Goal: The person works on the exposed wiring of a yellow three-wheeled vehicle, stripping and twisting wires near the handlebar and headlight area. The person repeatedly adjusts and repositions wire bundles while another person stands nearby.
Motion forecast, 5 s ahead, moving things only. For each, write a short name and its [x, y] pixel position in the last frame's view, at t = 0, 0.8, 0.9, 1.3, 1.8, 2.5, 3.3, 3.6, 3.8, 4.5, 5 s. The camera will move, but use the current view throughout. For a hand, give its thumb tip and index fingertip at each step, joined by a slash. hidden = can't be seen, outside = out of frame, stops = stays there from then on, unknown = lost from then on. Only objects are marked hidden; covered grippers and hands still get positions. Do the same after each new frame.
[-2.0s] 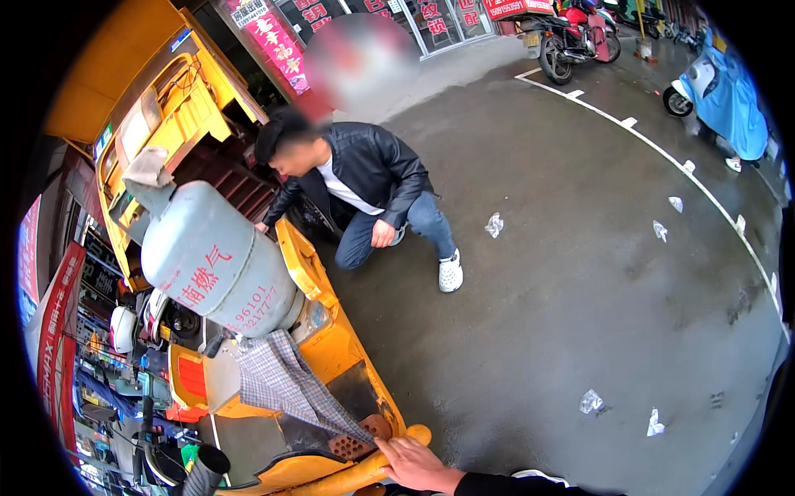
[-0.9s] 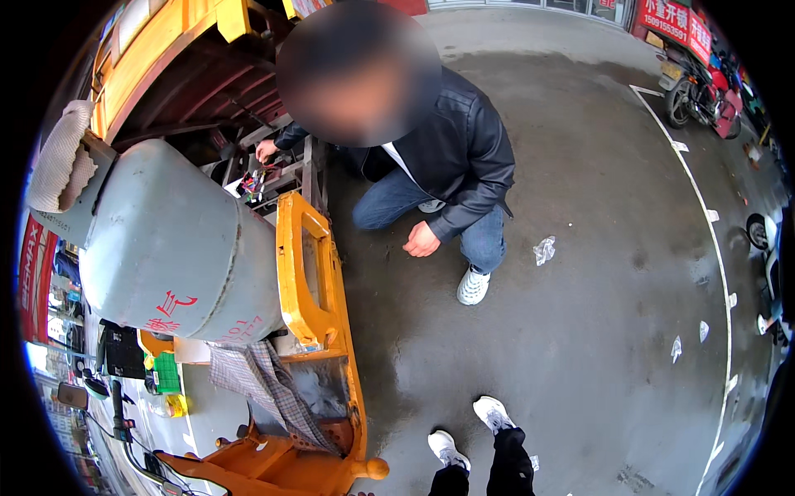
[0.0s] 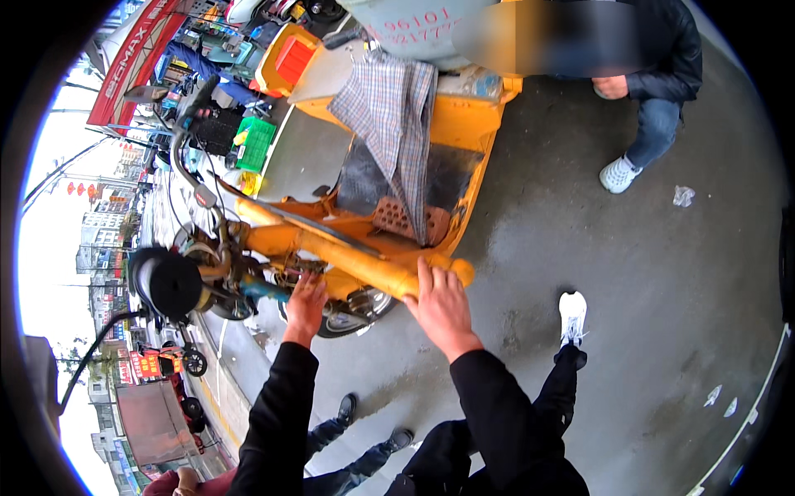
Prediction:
multicolored wire bundle: [296, 267] [296, 267] [296, 267] [306, 267] [308, 258] [312, 257] [300, 255] [307, 255] [308, 255] [312, 251] hidden
thin yellow wire: hidden [298, 292] [297, 289] [307, 287] [314, 272] [331, 285] [286, 247] [284, 243] [283, 242] [283, 235] hidden
left hand: [308, 286]/[306, 272] [297, 285]/[301, 282] [306, 283]/[311, 278] [332, 278]/[332, 270] [315, 287]/[323, 284] [313, 286]/[319, 292] [300, 276]/[303, 271] [306, 277]/[307, 272] [310, 277]/[310, 273] [317, 272]/[315, 268] [332, 288]/[326, 271]
right hand: [407, 299]/[424, 260] [410, 297]/[429, 261] [414, 298]/[433, 262] [422, 300]/[439, 269] [324, 274]/[323, 258] [328, 267]/[327, 264] [287, 268]/[292, 255] [283, 260]/[286, 261] [280, 257]/[286, 259] [290, 251]/[296, 249] [316, 265]/[316, 259]

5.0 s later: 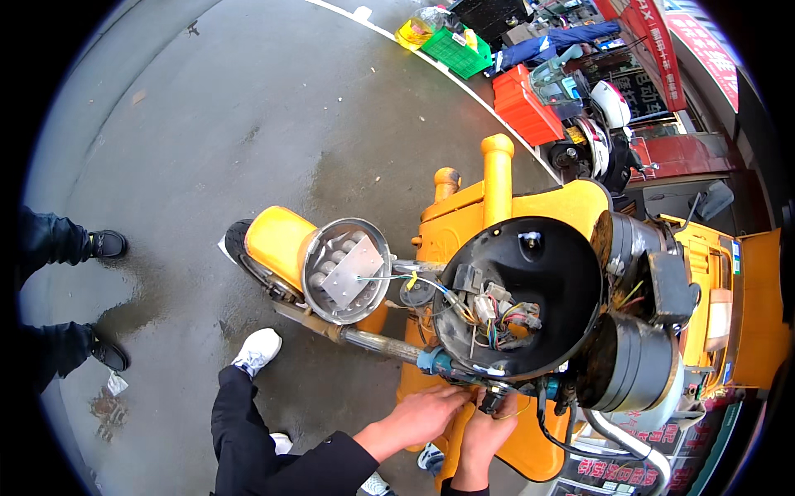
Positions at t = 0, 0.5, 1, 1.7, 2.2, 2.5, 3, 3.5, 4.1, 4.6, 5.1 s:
multicolored wire bundle: hidden hidden hidden hidden [486, 365] [480, 364] [468, 360] [476, 346] [475, 347] [475, 347] [479, 355]
yellow-black corrugated wire sleeve: hidden hidden hidden hidden [495, 369] [490, 360] [478, 359] [485, 350] [482, 352] [479, 354] hidden
thin yellow wire: hidden hidden hidden hidden [513, 366] [504, 348] [500, 346] [505, 343] [518, 344] stops
left hand: [450, 412]/[466, 398] [447, 423]/[450, 408] [465, 429]/[471, 417] [489, 380]/[490, 378] [483, 376]/[479, 381] [490, 361]/[482, 364] [468, 355]/[471, 347] [470, 350]/[471, 338] [489, 365]/[485, 338] [473, 357]/[478, 332] [469, 366]/[481, 349]
right hand: [478, 390]/[484, 389] [471, 430]/[471, 425] [479, 431]/[479, 422] [478, 378]/[480, 371] [479, 381]/[489, 369] [467, 378]/[480, 366] [466, 377]/[474, 364] [479, 369]/[483, 359] [502, 355]/[510, 347] [497, 350]/[504, 337] [503, 347]/[505, 337]

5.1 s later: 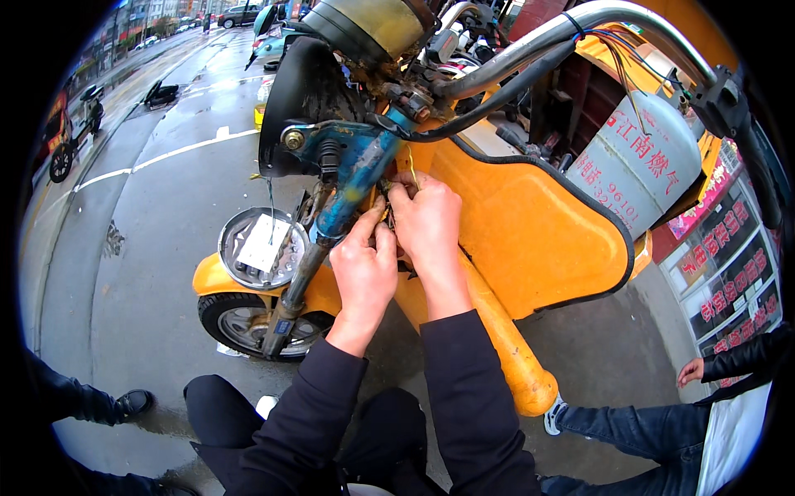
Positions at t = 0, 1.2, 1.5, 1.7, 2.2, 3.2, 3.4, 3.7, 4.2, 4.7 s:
multicolored wire bundle: [388, 211] [384, 216] [387, 217] [388, 210] [390, 221] [387, 211] [387, 223] [385, 213] [369, 230] [388, 231]
thin yellow wire: [411, 165] [404, 164] [402, 173] [407, 164] [425, 170] [408, 166] [453, 153] [407, 169] [397, 154] [415, 166]
right hand: [397, 184]/[399, 180] [393, 188]/[399, 181] [395, 186]/[401, 182] [404, 179]/[407, 177] [418, 188]/[419, 171] [401, 181]/[410, 174] [449, 156]/[459, 156] [392, 191]/[399, 178] [396, 180]/[402, 170] [412, 177]/[415, 169]

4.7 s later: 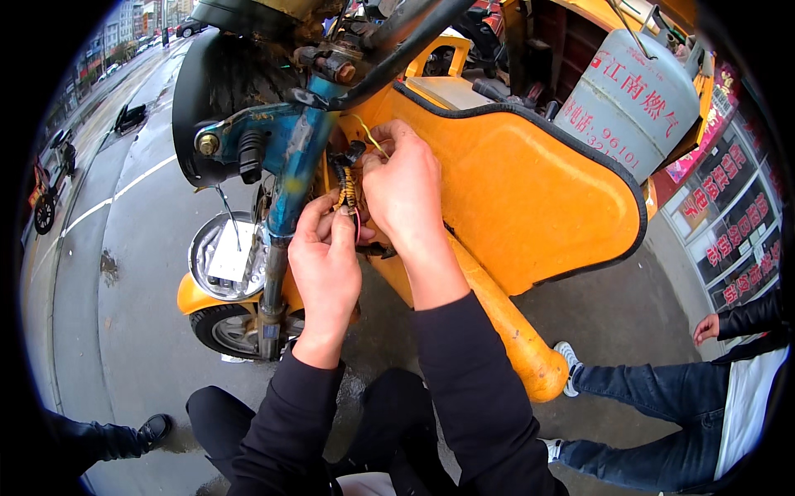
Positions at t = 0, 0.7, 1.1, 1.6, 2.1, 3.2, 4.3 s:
multicolored wire bundle: [352, 216] [351, 217] [354, 213] [359, 215] [366, 213] [363, 210] [360, 191]
yellow-black corrugated wire sleeve: [349, 188] [345, 188] [347, 184] [357, 179] [356, 176] [367, 186] hidden
left hand: [344, 210]/[344, 197] [340, 210]/[341, 194] [349, 204]/[337, 183] [356, 205]/[341, 158] [359, 206]/[336, 160] [335, 187]/[341, 169] [346, 179]/[344, 169]
right hand: [370, 150]/[373, 140] [350, 162]/[353, 175] [367, 148]/[376, 129] [354, 154]/[352, 168] [352, 173]/[348, 184] [356, 144]/[355, 138] [366, 205]/[377, 194]

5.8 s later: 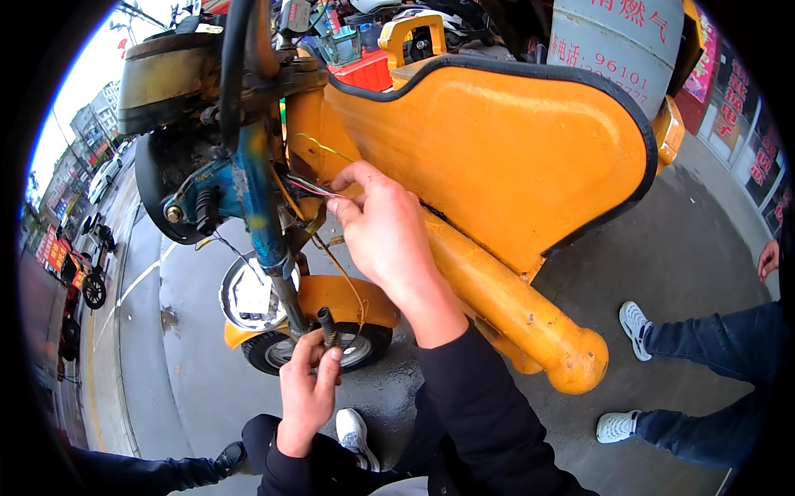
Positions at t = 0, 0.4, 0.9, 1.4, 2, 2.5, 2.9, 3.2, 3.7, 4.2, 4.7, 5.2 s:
multicolored wire bundle: [316, 188] [275, 170] [295, 169] [286, 169] hidden hidden hidden hidden hidden hidden hidden hidden
yellow-black corrugated wire sleeve: [328, 327] [347, 390] stops
cluster of wires with plastic connectors: hidden hidden hidden hidden [217, 177] [210, 171] [238, 158] [227, 157] [239, 209] [242, 155] [248, 171] [259, 188]
left hand: [337, 350]/[329, 336] [319, 378]/[315, 363] [311, 373]/[310, 364] [149, 256]/[151, 240] [221, 198]/[224, 163] [209, 194]/[215, 155] [240, 182]/[241, 153] [236, 178]/[223, 154] [241, 177]/[250, 172] [234, 181]/[240, 177] [237, 199]/[243, 197] [236, 207]/[256, 208]
right hand: [337, 202]/[343, 194] [301, 187]/[302, 180] [322, 169]/[326, 169] [314, 170]/[322, 172] [334, 167]/[334, 155] [304, 157]/[334, 145] [289, 157]/[318, 148] [292, 170]/[315, 159] [301, 178]/[317, 168] [376, 382]/[383, 371] [244, 420]/[257, 416] [171, 297]/[189, 290]

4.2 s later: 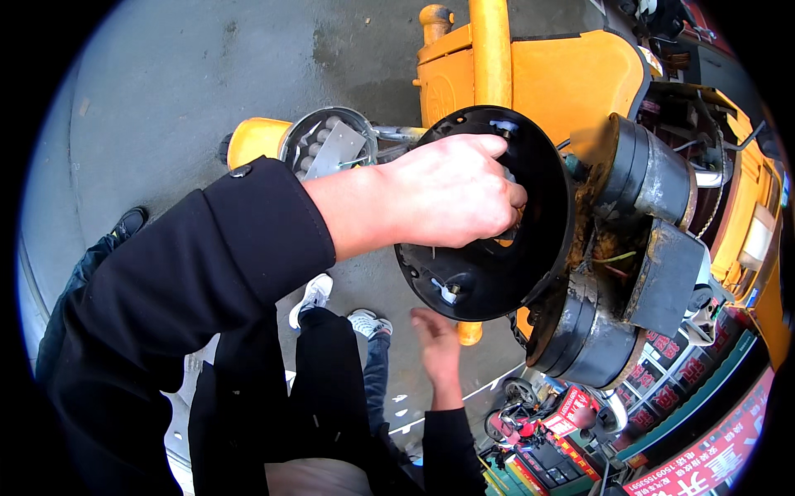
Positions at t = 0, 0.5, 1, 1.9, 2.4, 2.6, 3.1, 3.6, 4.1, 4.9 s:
cluster of wires with plastic connectors: [509, 211] [489, 195] [472, 193] [453, 176] [455, 194] [453, 193] [459, 192] [448, 179] [426, 187] [459, 183]
left hand: [481, 218]/[486, 215] [467, 238]/[468, 228] [459, 238]/[458, 219] [465, 185]/[478, 185] [452, 186]/[480, 196] [450, 180]/[480, 198] [451, 177]/[473, 191] [445, 175]/[463, 181] [446, 161]/[456, 162] [490, 177]/[493, 173]
right hand: [417, 320]/[418, 311] [340, 338]/[338, 326] [362, 306]/[371, 286] [479, 215]/[466, 205] [474, 225]/[464, 218] [470, 227]/[466, 220] [470, 221]/[463, 206] [464, 217]/[457, 205] [491, 146]/[486, 155] [456, 207]/[462, 195]

